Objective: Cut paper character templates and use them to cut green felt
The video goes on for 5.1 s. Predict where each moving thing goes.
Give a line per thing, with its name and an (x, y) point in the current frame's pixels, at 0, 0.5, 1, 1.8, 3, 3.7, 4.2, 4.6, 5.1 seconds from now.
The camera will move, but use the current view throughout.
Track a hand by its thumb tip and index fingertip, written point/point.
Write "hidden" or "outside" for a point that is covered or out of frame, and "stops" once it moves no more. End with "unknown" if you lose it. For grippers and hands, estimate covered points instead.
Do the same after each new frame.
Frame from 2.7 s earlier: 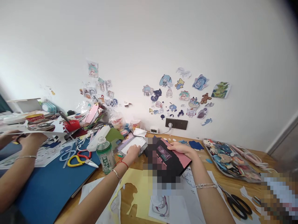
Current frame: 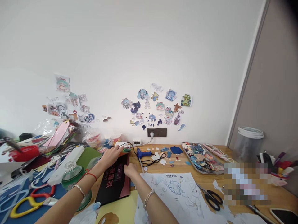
stack of colored felt sheets: (116, 149) (118, 156) (121, 166) (130, 183) (141, 195) (142, 198) (142, 196) (140, 196) (139, 200)
white felt piece: (123, 146) (122, 152) (122, 158) (122, 153) (119, 163) stops
round light blue cutout: hidden hidden hidden hidden hidden (168, 220) (165, 221) (156, 214) (155, 203)
left hand: (121, 154)/(122, 148) (124, 163)/(128, 160) (131, 189)/(136, 177) (118, 163)/(120, 156) (137, 186)/(139, 185) (156, 210)/(158, 187) (153, 184)/(152, 190) (150, 177)/(143, 185) (150, 180)/(143, 184)

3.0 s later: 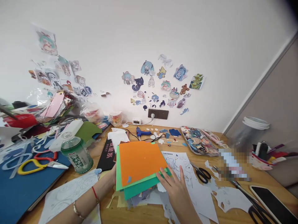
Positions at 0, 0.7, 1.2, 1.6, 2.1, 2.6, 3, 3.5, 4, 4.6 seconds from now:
stack of colored felt sheets: (140, 167) (140, 169) (141, 168) (140, 168) (139, 171) (140, 171) (138, 173) (140, 172) (140, 169) (140, 167)
round light blue cutout: hidden (163, 188) (160, 188) (153, 182) (152, 174) (152, 206) stops
left hand: (136, 160)/(138, 158) (152, 179)/(156, 162) (152, 159)/(150, 164) (149, 154)/(142, 159) (149, 156)/(143, 159) (151, 159)/(143, 159) (152, 160)/(144, 161) (149, 157)/(155, 153) unknown
right hand: (171, 182)/(156, 174) (173, 178)/(162, 170) (167, 191)/(161, 186) (158, 190)/(156, 175) (156, 177)/(158, 188) (156, 191)/(164, 201) (167, 167)/(168, 169) (169, 164)/(167, 168) (169, 169)/(161, 163) (171, 166)/(165, 155)

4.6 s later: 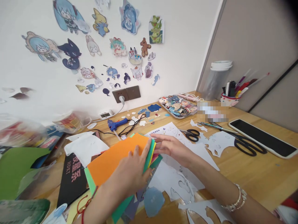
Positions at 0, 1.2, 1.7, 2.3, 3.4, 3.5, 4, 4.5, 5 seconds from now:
stack of colored felt sheets: (120, 169) (121, 172) (121, 173) (120, 174) (119, 172) (119, 172) (117, 164) (118, 163) (119, 173)
left hand: (149, 164)/(150, 141) (135, 153)/(145, 138) (145, 160)/(146, 138) (149, 162)/(147, 139) (147, 160)/(148, 139) (146, 160)/(148, 139) (138, 154)/(151, 139) (138, 155)/(146, 140) (132, 148)/(142, 137)
right hand: (159, 146)/(150, 136) (158, 155)/(151, 135) (160, 153)/(150, 136) (161, 148)/(155, 136) (157, 152)/(148, 146) (157, 154)/(148, 148) (157, 149)/(151, 150) (157, 156)/(147, 142) (161, 148)/(156, 142)

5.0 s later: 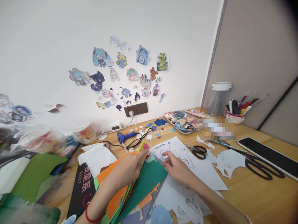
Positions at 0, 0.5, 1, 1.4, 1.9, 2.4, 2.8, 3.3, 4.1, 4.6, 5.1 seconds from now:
stack of colored felt sheets: (128, 185) (128, 189) (123, 187) (119, 186) (124, 176) (124, 177) (124, 179) (119, 184) (131, 185) stops
mint green felt sheet: hidden (147, 175) (141, 180) (140, 181) (143, 176) (138, 182) (139, 183) (142, 178) (208, 167) (201, 195) (205, 202)
left hand: (140, 161)/(149, 151) (150, 169)/(149, 163) unknown
right hand: (168, 164)/(162, 157) (162, 153)/(151, 155) (159, 162)/(157, 163) (159, 162)/(159, 159) (158, 164)/(158, 157) (156, 179)/(144, 163) (153, 182)/(147, 170) (159, 173)/(150, 160) (237, 163)/(238, 164) (226, 194)/(218, 172) (230, 173)/(233, 153)

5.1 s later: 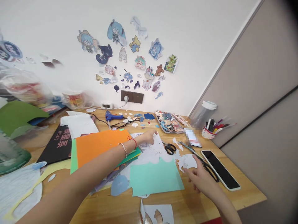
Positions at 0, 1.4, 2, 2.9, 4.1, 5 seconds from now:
white paper character template: (151, 149) (142, 174) (141, 176) (144, 179) stops
white paper character template: hidden hidden hidden (179, 166) (162, 178) (166, 177)
left hand: (158, 138)/(158, 135) (136, 173)/(140, 161) (137, 165)/(139, 167) (134, 167)/(138, 159) (136, 171)/(138, 166) (137, 171)/(138, 166)
right hand: (184, 166)/(193, 155) (150, 172)/(149, 166) (148, 172)/(147, 164) (186, 165)/(189, 163) (171, 169)/(172, 164) (178, 169)/(178, 163)

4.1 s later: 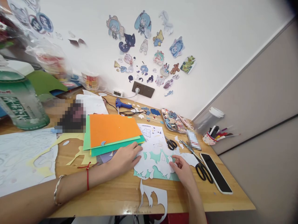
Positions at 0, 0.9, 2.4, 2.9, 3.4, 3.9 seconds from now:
white paper character template: (145, 166) (145, 165) (144, 164) (146, 160) (150, 165) (156, 165)
left hand: (140, 155)/(141, 151) (140, 155)/(141, 152) (135, 167)/(145, 148) (137, 160)/(144, 149) (138, 157)/(144, 151) (139, 164)/(146, 153)
right hand: (171, 161)/(172, 158) (178, 162)/(178, 158) (158, 171)/(155, 164) (157, 168)/(157, 161) (150, 176)/(150, 166) (162, 172)/(161, 164)

